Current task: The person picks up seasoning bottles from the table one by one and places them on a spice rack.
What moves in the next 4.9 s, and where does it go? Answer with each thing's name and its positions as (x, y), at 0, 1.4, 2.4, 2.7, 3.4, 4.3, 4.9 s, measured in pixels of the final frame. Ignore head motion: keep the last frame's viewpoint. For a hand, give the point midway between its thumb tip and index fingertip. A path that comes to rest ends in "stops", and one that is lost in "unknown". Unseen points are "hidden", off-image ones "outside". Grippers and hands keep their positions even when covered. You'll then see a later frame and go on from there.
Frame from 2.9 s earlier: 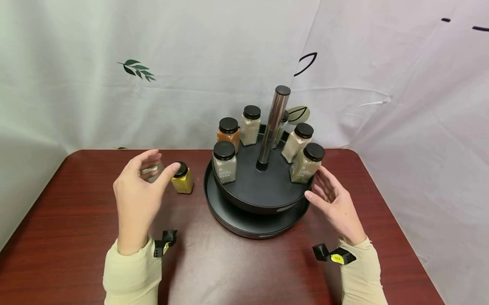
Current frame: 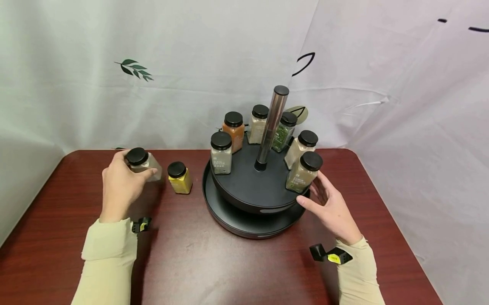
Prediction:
white spice jar with black lid: (143, 164) (176, 159) (228, 166) (231, 170) (233, 171) (227, 166) (227, 166)
left hand: (136, 161) (171, 159) (226, 167) (231, 169) (232, 172) (212, 174) (170, 168)

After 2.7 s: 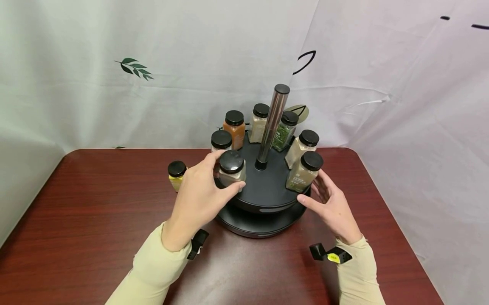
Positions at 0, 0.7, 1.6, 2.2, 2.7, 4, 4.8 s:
yellow spice jar with black lid: (176, 175) (176, 175) (176, 175) (176, 175) (176, 175) (179, 174) (167, 169)
left hand: (231, 168) (232, 171) (213, 173) (171, 167) (166, 167) (173, 176) (162, 170)

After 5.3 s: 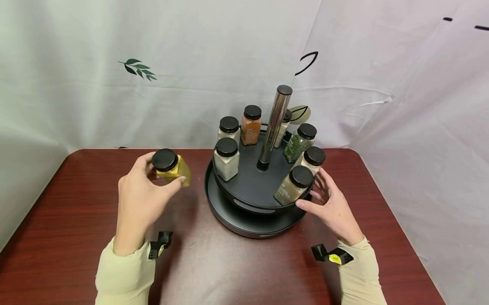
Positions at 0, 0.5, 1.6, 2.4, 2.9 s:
yellow spice jar with black lid: (171, 167) (185, 169) (240, 170) (249, 175) (251, 177)
left hand: (165, 167) (179, 169) (238, 171) (248, 176) (250, 177)

